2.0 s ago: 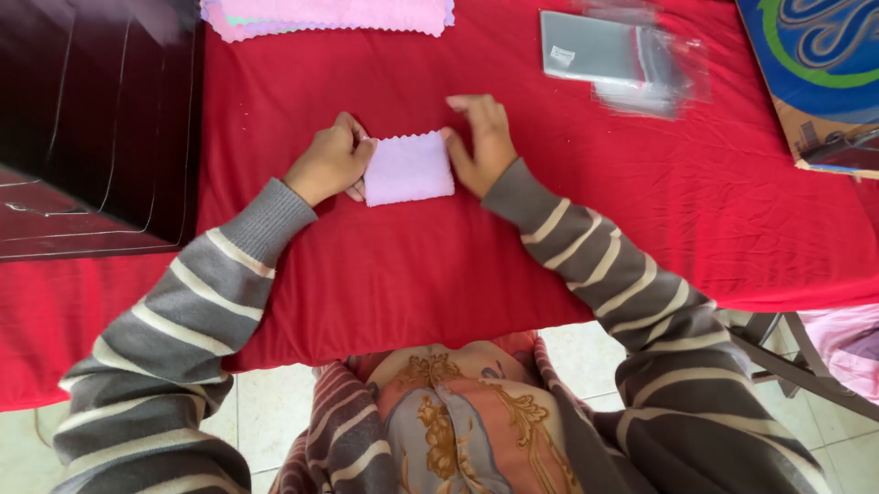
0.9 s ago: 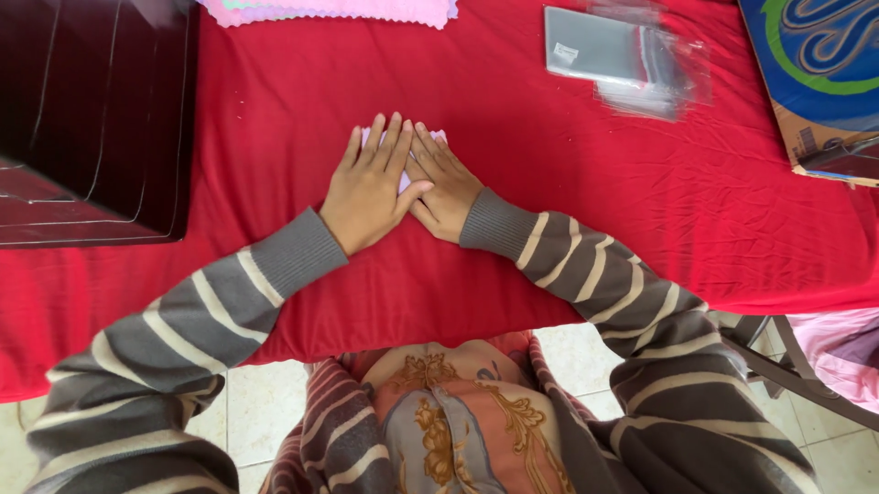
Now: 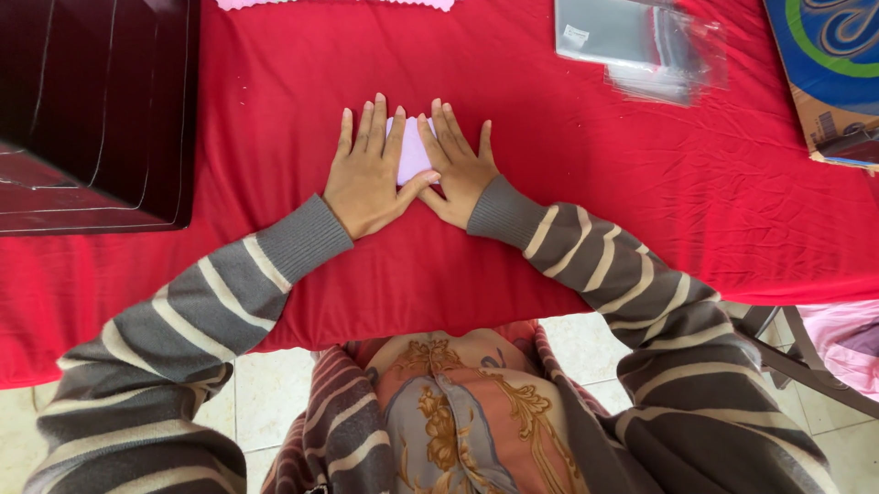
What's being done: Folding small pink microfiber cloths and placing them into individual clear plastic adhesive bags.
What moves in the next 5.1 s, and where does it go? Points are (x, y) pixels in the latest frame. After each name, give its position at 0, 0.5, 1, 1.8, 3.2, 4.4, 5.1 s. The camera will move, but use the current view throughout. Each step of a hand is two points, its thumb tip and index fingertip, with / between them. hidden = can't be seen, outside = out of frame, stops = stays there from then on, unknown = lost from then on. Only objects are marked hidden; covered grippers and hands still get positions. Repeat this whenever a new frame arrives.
folded pink microfiber cloth: (411, 151) (414, 153) (414, 152) (426, 151) (441, 172) (434, 144) (429, 144)
left hand: (437, 177)/(401, 112) (427, 163)/(401, 117) (385, 128)/(375, 122) (407, 139)/(401, 107) (416, 153)/(416, 124) (454, 170)/(429, 107) (459, 188)/(457, 117)
right hand: (416, 188)/(421, 119) (423, 183)/(431, 114) (455, 137)/(452, 98) (447, 142)/(443, 96) (459, 129)/(460, 88) (425, 164)/(448, 101) (440, 160)/(443, 99)

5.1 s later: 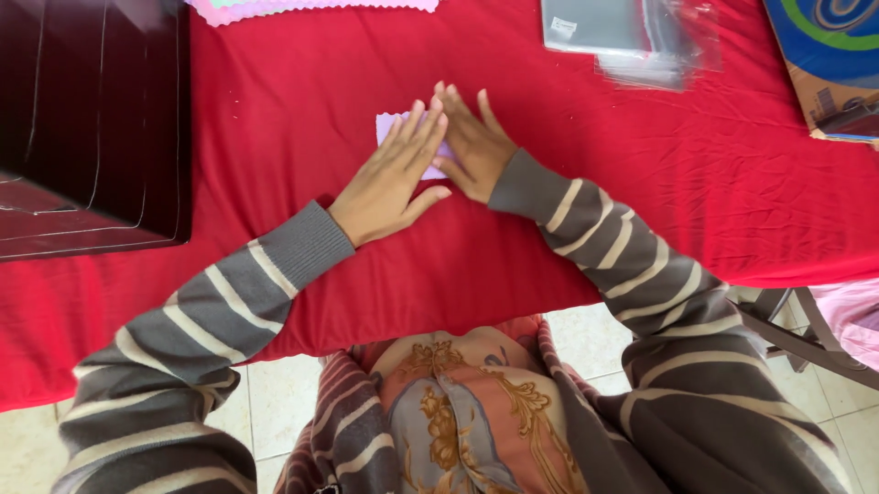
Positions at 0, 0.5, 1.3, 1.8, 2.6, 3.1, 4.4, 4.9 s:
clear plastic adhesive bag: hidden hidden hidden hidden hidden (683, 29) (409, 125) (415, 122)
left hand: (451, 188)/(444, 117) (452, 194)/(427, 119) (444, 196)/(449, 141) (441, 194)/(451, 145) (441, 195)/(452, 146) (441, 194)/(452, 144) (397, 122)/(414, 110) (399, 122)/(415, 110)
right hand: (431, 161)/(430, 100) (445, 164)/(432, 110) (600, 73)/(607, 69) (622, 72)/(617, 77) (624, 69)/(630, 60) (649, 31)/(646, 34) (398, 231)/(395, 213) (447, 126)/(468, 79)

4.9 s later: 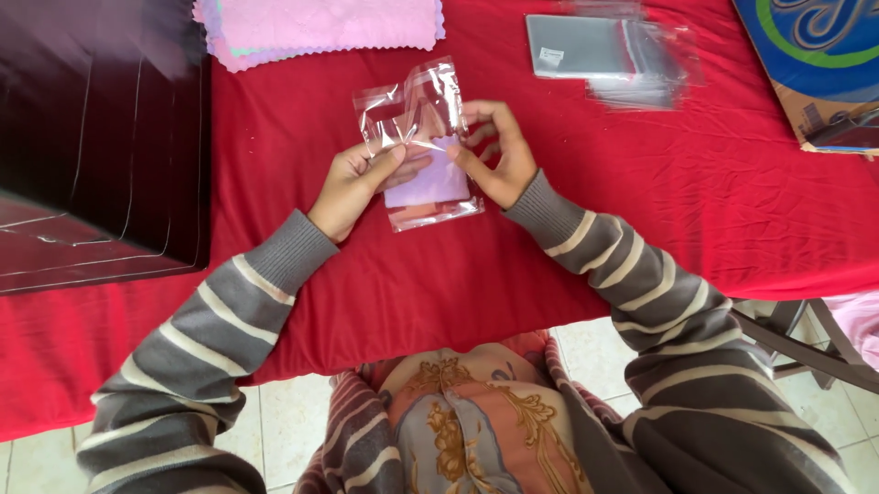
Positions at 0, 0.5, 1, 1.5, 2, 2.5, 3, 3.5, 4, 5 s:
clear plastic adhesive bag: (419, 148) (442, 85) (448, 164) (446, 185) (400, 119) (435, 148) (447, 252) (422, 157) (419, 158) (420, 165)
left hand: (403, 149)/(419, 137) (366, 124)/(387, 115) (351, 122)/(420, 179) (396, 154)/(432, 147) (361, 123)/(375, 109) (290, 111)/(418, 135) (381, 159)/(460, 216) (418, 176)/(429, 169) (407, 160)/(435, 156) (408, 182)/(432, 171)
right hand: (449, 151)/(467, 107) (473, 121)/(475, 112) (460, 159)/(450, 160) (466, 163)/(454, 154) (461, 146)/(453, 118) (483, 138)/(476, 127) (468, 200)/(437, 175) (474, 130)/(447, 123) (451, 167)/(451, 156) (446, 150)/(438, 139)

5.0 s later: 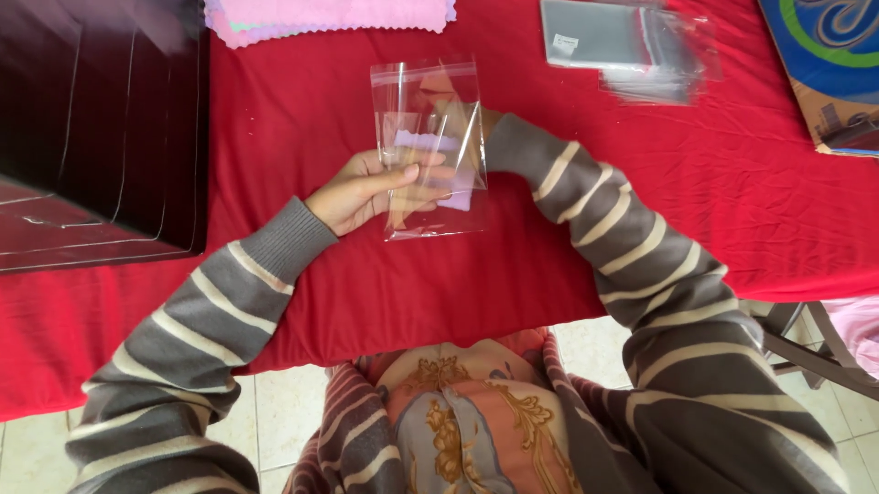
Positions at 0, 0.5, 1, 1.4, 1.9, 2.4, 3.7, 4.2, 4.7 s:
folded pink microfiber cloth: (433, 169) (459, 116) (483, 61) (472, 73) (478, 95) (453, 111) (463, 136) (464, 150) (464, 151)
clear plastic adhesive bag: (430, 150) (441, 165) (452, 178) (456, 177) (449, 196) (448, 202) (443, 203) (442, 205) (445, 213)
left hand: (417, 168)/(441, 157) (421, 180)/(445, 171) (432, 196)/(460, 187) (436, 194)/(464, 189) (437, 186)/(468, 189) (421, 160)/(450, 161) (413, 156)/(450, 162) (421, 160)/(452, 178) (435, 198)/(466, 178)
right hand: (455, 135)/(448, 123) (461, 118)/(471, 97) (492, 48)/(498, 25) (481, 72)/(479, 58) (491, 98)/(493, 41) (465, 114)/(466, 61) (472, 145)/(464, 90) (455, 151)/(463, 95) (441, 158)/(428, 81)

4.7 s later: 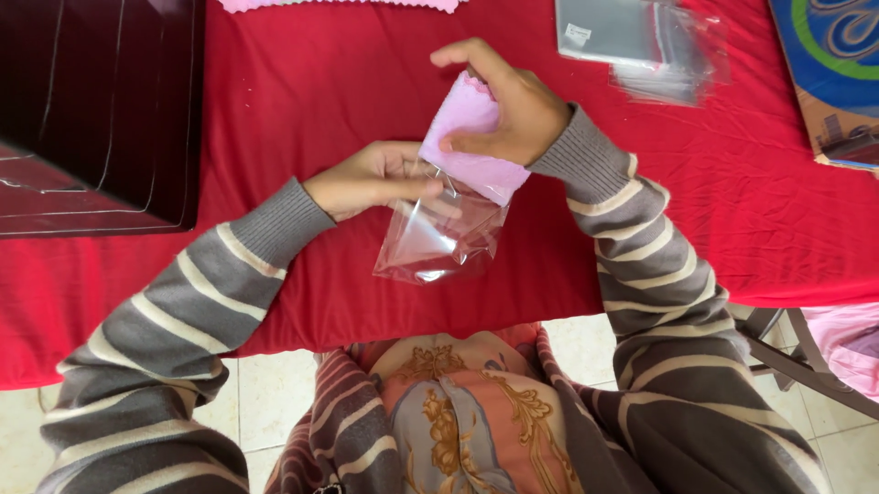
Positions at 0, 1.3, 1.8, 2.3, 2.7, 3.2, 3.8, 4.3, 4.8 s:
folded pink microfiber cloth: (474, 140) (475, 146) (456, 144) (449, 144) (448, 147) (443, 146) (434, 148) (434, 159) (432, 151)
clear plastic adhesive bag: (446, 203) (440, 211) (427, 207) (428, 198) (426, 198) (423, 189) (417, 185) (419, 186) (418, 177)
left hand: (438, 187)/(469, 169) (438, 182)/(466, 168) (441, 182)/(459, 158) (437, 173)/(459, 158) (433, 174)/(455, 160) (431, 168)/(452, 152) (424, 158)/(442, 147) (432, 163)/(450, 150) (425, 156)/(442, 135)
right hand: (445, 147)/(437, 65) (454, 151)/(435, 64) (464, 161)/(435, 69) (457, 154)/(432, 71) (454, 157)/(429, 76) (445, 141)/(435, 86) (435, 136)/(430, 109) (421, 146)/(439, 126) (433, 134)/(438, 120)

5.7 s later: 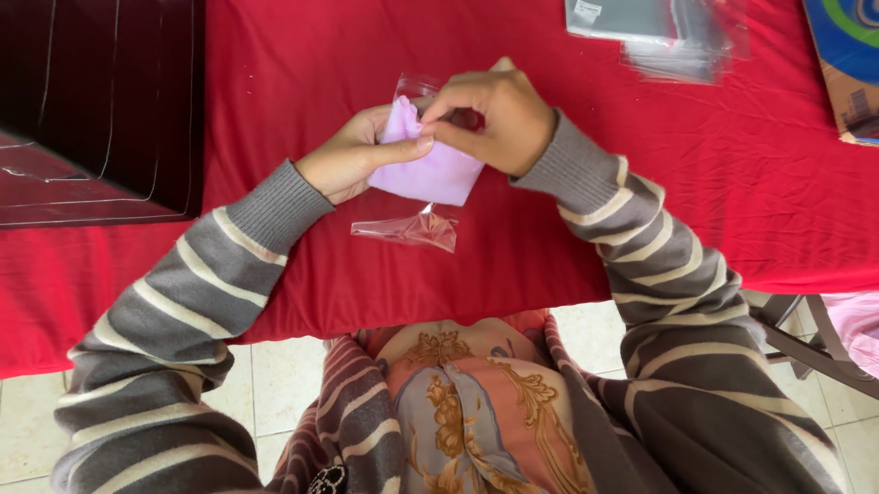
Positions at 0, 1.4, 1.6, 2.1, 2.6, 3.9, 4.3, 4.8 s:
folded pink microfiber cloth: (429, 155) (425, 147) (412, 120) (428, 52) (447, 20) (417, 83) (418, 92) (418, 98)
clear plastic adhesive bag: (419, 166) (421, 153) (411, 131) (430, 67) (445, 40) (415, 92) stops
left hand: (431, 145)/(449, 118) (409, 104)/(443, 94) (386, 73)/(425, 50) (413, 120)/(425, 78) (420, 122)/(419, 96) (353, 38)/(371, 66) (360, 50)/(369, 71) (363, 57)/(371, 65)
right hand: (424, 124)/(427, 125) (468, 101)/(459, 99) (469, 82)/(476, 0) (473, 50)/(471, 10) (501, 16)/outside (464, 45)/(463, 34) (462, 42)/(463, 44) (462, 43)/(459, 44)

